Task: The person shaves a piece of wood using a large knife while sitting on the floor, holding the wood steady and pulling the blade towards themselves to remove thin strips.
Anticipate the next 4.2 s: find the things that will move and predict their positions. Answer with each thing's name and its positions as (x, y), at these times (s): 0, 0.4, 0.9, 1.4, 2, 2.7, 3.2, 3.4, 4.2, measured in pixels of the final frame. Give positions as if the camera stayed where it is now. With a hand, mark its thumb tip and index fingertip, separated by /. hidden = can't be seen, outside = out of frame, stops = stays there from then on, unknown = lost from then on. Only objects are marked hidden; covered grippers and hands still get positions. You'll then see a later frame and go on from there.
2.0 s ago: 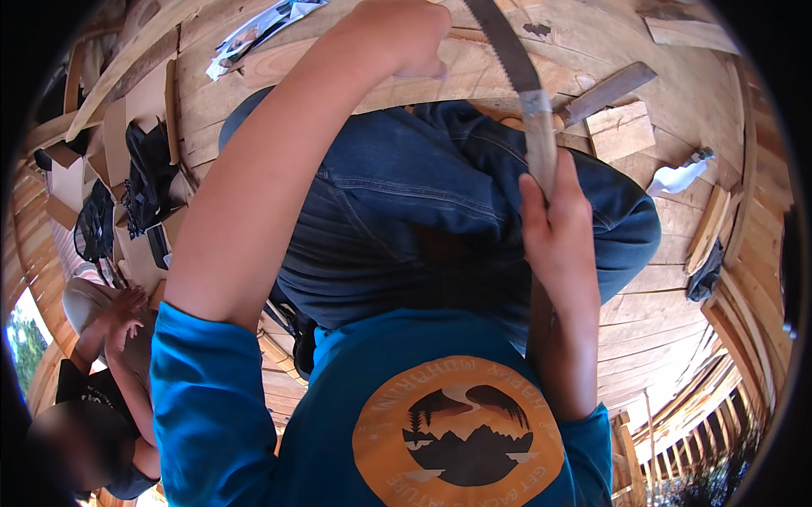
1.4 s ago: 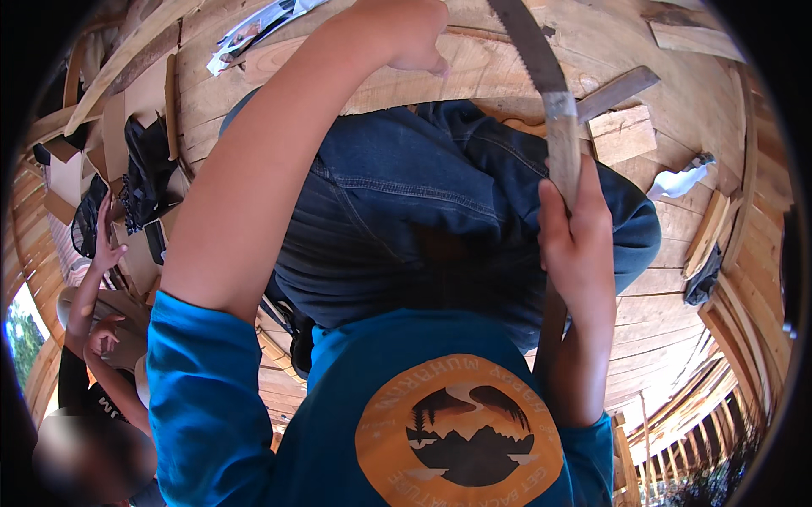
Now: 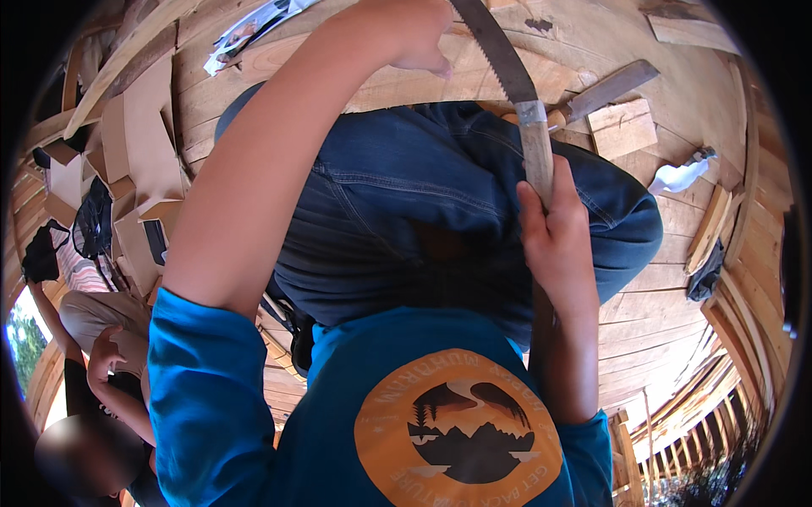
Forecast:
dark-bladed pruning saw with long wooden handle: (530, 113) (539, 91) (528, 93) (537, 107) (678, 159) (713, 196) (682, 117) (685, 122) (695, 141)
wooden plank with a jagged broken end: (412, 76) (410, 70) (413, 71) (408, 71) (467, 84) (620, 40) (660, 45) (659, 46) (684, 86)
left hand: (434, 67)/(416, 42) (429, 63)/(415, 39) (425, 62)/(408, 40) (424, 64)/(410, 39) (476, 46)/(466, 30) (627, 62)/(580, 44) (650, 50)/(645, 26) (652, 51)/(643, 33) (675, 87)/(673, 78)
right hand: (524, 183)/(534, 166) (529, 158)/(541, 146) (521, 160)/(535, 143) (527, 170)/(539, 151) (631, 211)/(629, 188) (679, 254)/(682, 225) (657, 184)/(667, 168) (663, 192)/(672, 175) (671, 206)/(674, 194)

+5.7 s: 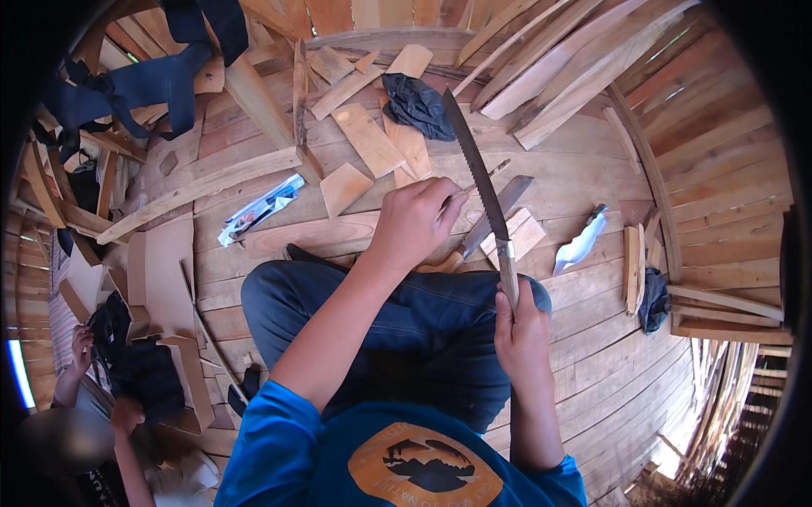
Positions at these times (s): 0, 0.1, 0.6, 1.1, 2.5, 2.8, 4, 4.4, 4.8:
dark-bladed pruning saw with long wooden handle: (505, 248) (502, 258) (507, 283) (523, 310) (455, 343) (458, 351) (472, 355) (487, 370) (480, 367)
wooden plank with a jagged broken end: (463, 193) (457, 200) (458, 228) (458, 247) (368, 330) (371, 330) (371, 337) (367, 331) (364, 331)
left hand: (462, 198)/(452, 196) (461, 209)/(451, 208) (462, 232)/(447, 229) (451, 267)/(428, 262) (393, 321)/(383, 320) (395, 324)/(384, 322) (391, 331)/(389, 325) (395, 317)/(384, 314) (394, 316)/(385, 311)
right hand: (502, 294)/(502, 290) (498, 303)/(501, 293) (502, 323)/(505, 315) (515, 351)/(506, 348) (461, 368)/(469, 370) (463, 374)/(471, 378) (469, 381)/(477, 387) (479, 391)/(484, 397) (478, 387)/(480, 396)

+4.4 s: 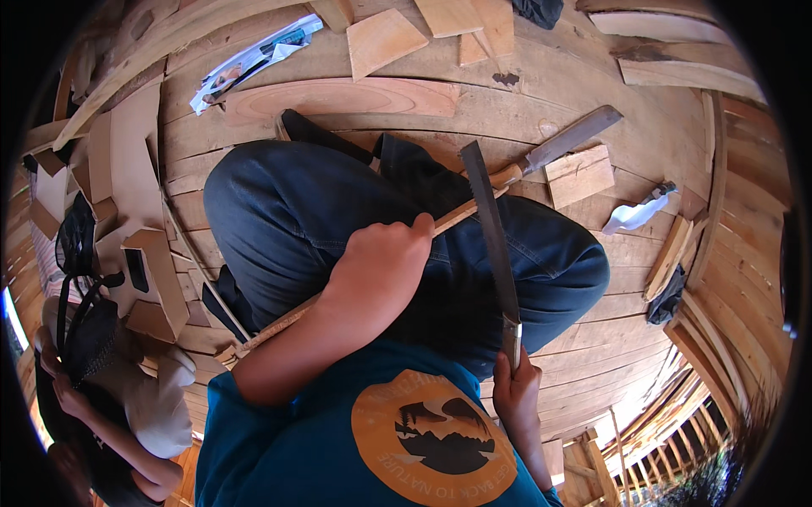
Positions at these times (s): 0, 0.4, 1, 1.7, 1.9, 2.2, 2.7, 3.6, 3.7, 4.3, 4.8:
dark-bladed pruning saw with long wooden handle: (511, 330) (507, 327) (507, 306) (516, 316) (509, 288) (508, 276) (515, 307) (495, 308) (499, 300) (514, 302) (573, 114)
wooden plank with a jagged broken end: (381, 260) (378, 260) (379, 256) (383, 269) (376, 265) (375, 261) (384, 272) (379, 262) (377, 256) (382, 255) (365, 240)
left hand: (424, 247)/(409, 239) (423, 247)/(413, 236) (419, 244)/(409, 231) (414, 255)/(415, 246) (412, 249)/(414, 239) (409, 241)/(412, 231) (428, 256)/(421, 245) (411, 248)/(413, 233) (411, 244)/(416, 228) (430, 240)/(422, 223) (161, 234)/(151, 234)
right hand: (497, 353)/(499, 359) (498, 354)/(497, 360) (494, 334)/(497, 339) (500, 345)/(502, 353) (497, 321)/(500, 331) (494, 310)/(499, 321) (502, 338)/(505, 347) (482, 334)/(486, 336) (489, 329)/(493, 333) (502, 337)/(506, 343) (570, 114)/(578, 125)

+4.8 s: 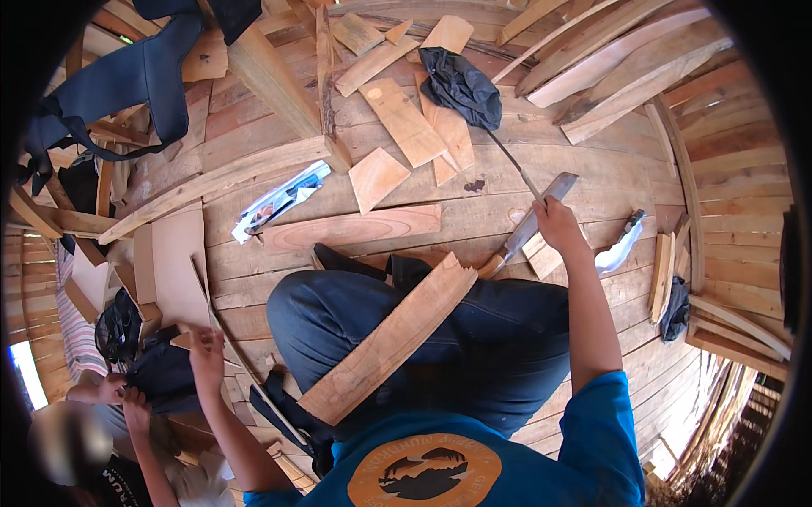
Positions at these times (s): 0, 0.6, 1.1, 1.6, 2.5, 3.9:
dark-bladed pruning saw with long wooden handle: (539, 200) (535, 185) (523, 190) stops
silver-bladed pruning saw with long wooden handle: (216, 319) (210, 325) (260, 356) (691, 288) (513, 352) (496, 367)
wooden plank with a jagged broken end: (391, 337) (391, 337) (391, 337) (391, 337) (407, 346) (410, 345)
left hand: (219, 333)/(209, 331) (240, 368)/(238, 374) (274, 461)/(290, 471) (599, 359)/(602, 337) (420, 344)/(416, 334) (429, 341)/(418, 336)
right hand: (537, 201)/(546, 207) (543, 208)/(552, 200) (534, 205)/(545, 189) (613, 333)/(589, 309) (517, 396)/(513, 403) (502, 408)/(505, 408)

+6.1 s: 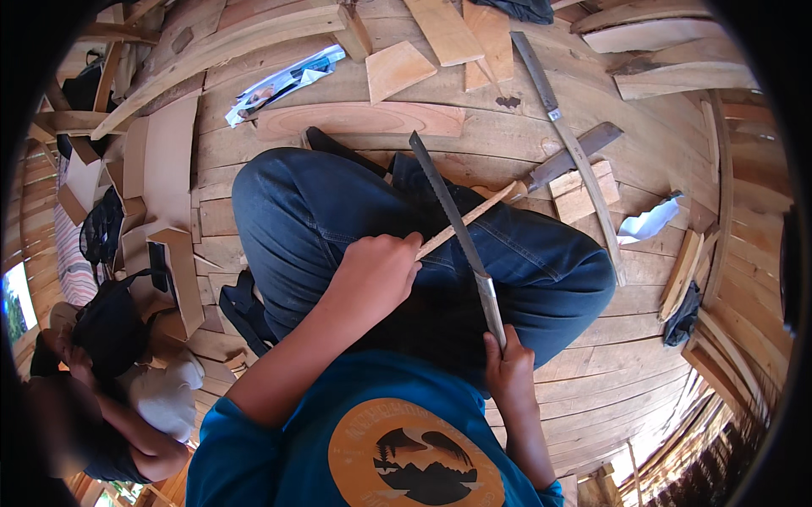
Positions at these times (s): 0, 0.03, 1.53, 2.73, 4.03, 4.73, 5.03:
silver-bladed pruning saw with long wooden handle: (483, 283) (488, 288) (478, 272) (481, 289) (491, 298) (489, 285) (494, 291)

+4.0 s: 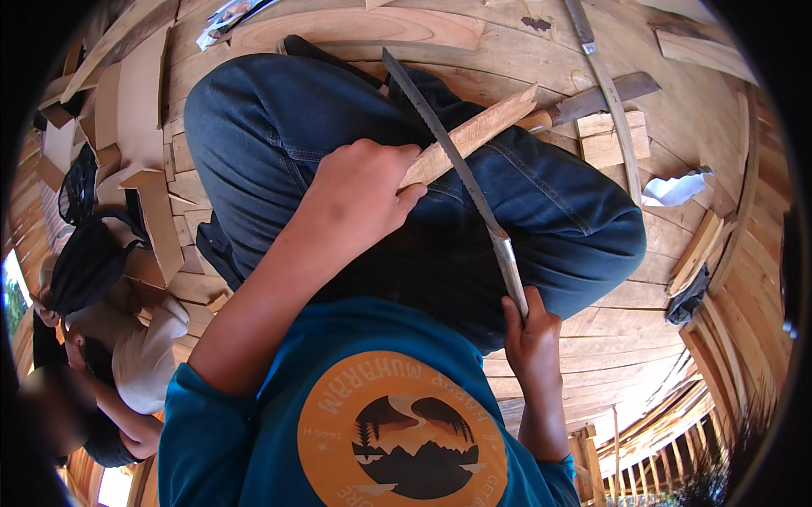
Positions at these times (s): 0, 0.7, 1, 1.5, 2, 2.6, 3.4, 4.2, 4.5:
silver-bladed pruning saw with long wooden handle: (501, 243) (500, 228) (506, 236) (497, 212) (496, 209) (510, 225) (514, 214) (511, 249) (520, 246)
wooden plank with a jagged broken end: (396, 180) (396, 181) (399, 186) (401, 191) (390, 202) (393, 208) (389, 201) stops
left hand: (421, 191)/(407, 170) (413, 187)/(410, 168) (416, 189)/(412, 172) (424, 192)/(410, 183) (391, 216)/(372, 203) (398, 217)/(385, 212) (396, 211)/(387, 196) (393, 207)/(388, 188) (391, 206)/(389, 186)

